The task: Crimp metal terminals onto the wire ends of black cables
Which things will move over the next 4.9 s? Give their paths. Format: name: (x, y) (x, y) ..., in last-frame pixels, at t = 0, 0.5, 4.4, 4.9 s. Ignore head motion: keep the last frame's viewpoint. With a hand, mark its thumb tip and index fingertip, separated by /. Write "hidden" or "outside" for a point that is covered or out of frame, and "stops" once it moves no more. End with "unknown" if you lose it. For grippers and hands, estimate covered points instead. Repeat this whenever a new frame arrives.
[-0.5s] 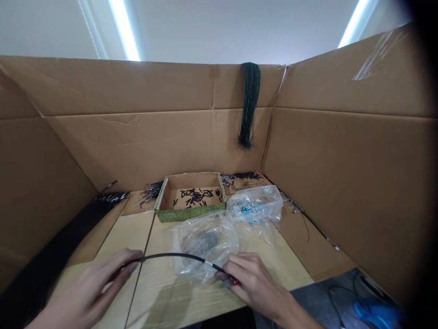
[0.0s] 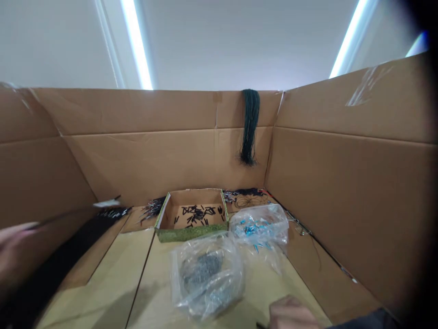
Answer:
black cable: (115, 244) (45, 202) (180, 230) (176, 225)
red-handled snips: (220, 265) (209, 230) (203, 234) (193, 233)

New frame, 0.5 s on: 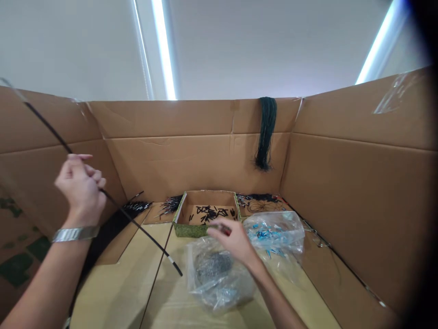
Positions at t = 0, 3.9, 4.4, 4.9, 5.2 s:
black cable: (103, 191) (200, 225) (198, 219) (197, 218) (184, 239)
red-handled snips: (224, 229) (220, 230) (212, 228) stops
right hand: (208, 228)/(208, 224) (204, 230)/(203, 234) (202, 220)/(199, 229) stops

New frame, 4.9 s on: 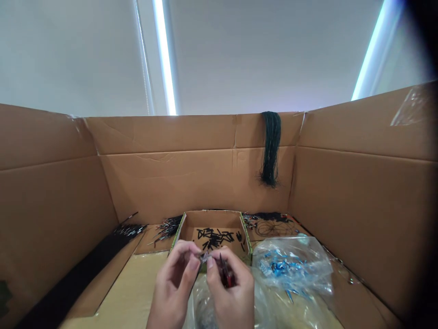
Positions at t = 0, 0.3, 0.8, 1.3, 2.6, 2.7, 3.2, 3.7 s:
black cable: (201, 260) (184, 297) (188, 304) (201, 275) outside outside outside outside
red-handled snips: (227, 272) (223, 276) (231, 265) (221, 279) (193, 325) (196, 323) outside (228, 328)
left hand: (196, 255)/(200, 254) (198, 259)/(200, 269) (201, 262)/(202, 268) (196, 271)/(197, 277) (163, 319)/outside (167, 310)/outside (173, 322)/outside outside
right hand: (211, 257)/(207, 270) (208, 259)/(204, 275) (209, 259)/(210, 271) (207, 270)/(206, 277) outside/(178, 326) outside/(178, 327) outside (207, 326)/outside

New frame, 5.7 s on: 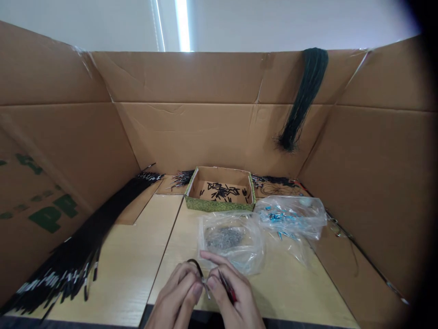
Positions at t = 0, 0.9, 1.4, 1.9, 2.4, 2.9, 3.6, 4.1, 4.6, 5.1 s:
black cable: (196, 265) (197, 279) (207, 286) (209, 283) (212, 279) (213, 264) (218, 236) (212, 221) (177, 265) (181, 270)
red-handled snips: (228, 289) (229, 315) (231, 305) (235, 295) (238, 289) (236, 245) (239, 234) (246, 236) (236, 231) (232, 230)
left hand: (202, 286)/(206, 301) (193, 298)/(201, 311) (198, 289)/(204, 313) (204, 277)/(204, 303) (204, 271)/(207, 296) (217, 235)/(213, 249) (218, 240)/(219, 240) (216, 224)/(217, 227) (218, 225)/(219, 230) (217, 227)/(218, 233)
right hand: (210, 277)/(203, 286) (209, 299)/(200, 295) (215, 286)/(209, 293) (220, 277)/(215, 285) (221, 271)/(217, 284) (225, 237)/(225, 247) (230, 227)/(225, 233) (240, 235)/(236, 223) (227, 230)/(229, 230) (226, 230)/(227, 230)

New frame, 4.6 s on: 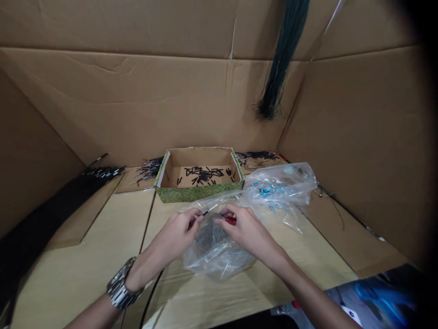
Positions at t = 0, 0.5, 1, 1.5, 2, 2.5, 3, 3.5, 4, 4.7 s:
black cable: (152, 292) (158, 296) (159, 299) (161, 300) (165, 296) (164, 295) (164, 293) (164, 290) (171, 281) (177, 281)
red-handled snips: (228, 218) (223, 218) (220, 218) (222, 217) (224, 219) (225, 218) (227, 219) (225, 221) (265, 211) (246, 223)
left hand: (204, 217)/(206, 223) (203, 220)/(206, 226) (205, 223)/(205, 232) (206, 224)/(206, 233) (207, 224)/(209, 230) (208, 224)/(209, 232) (207, 223)/(209, 230) (207, 221)/(208, 229) (214, 223)/(218, 232) (216, 222)/(215, 242)
right hand: (217, 220)/(219, 220) (215, 220)/(217, 220) (216, 219)/(218, 220) (216, 219)/(218, 220) (218, 221)/(219, 222) (218, 221)/(221, 223) (224, 222)/(225, 222) (224, 223)/(225, 225) (249, 214)/(248, 208) (237, 225)/(240, 228)

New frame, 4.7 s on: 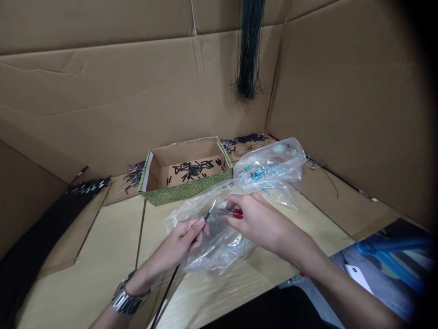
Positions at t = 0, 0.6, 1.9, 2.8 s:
black cable: (169, 287) (167, 286) (168, 287) (143, 326)
red-handled snips: (235, 213) (223, 213) (220, 214) outside
left hand: (205, 218)/(207, 238) (205, 220)/(199, 244) (207, 220)/(204, 241) (200, 214)/(206, 227)
right hand: (226, 217)/(230, 219) (219, 217)/(221, 218) (221, 218)/(224, 224) outside

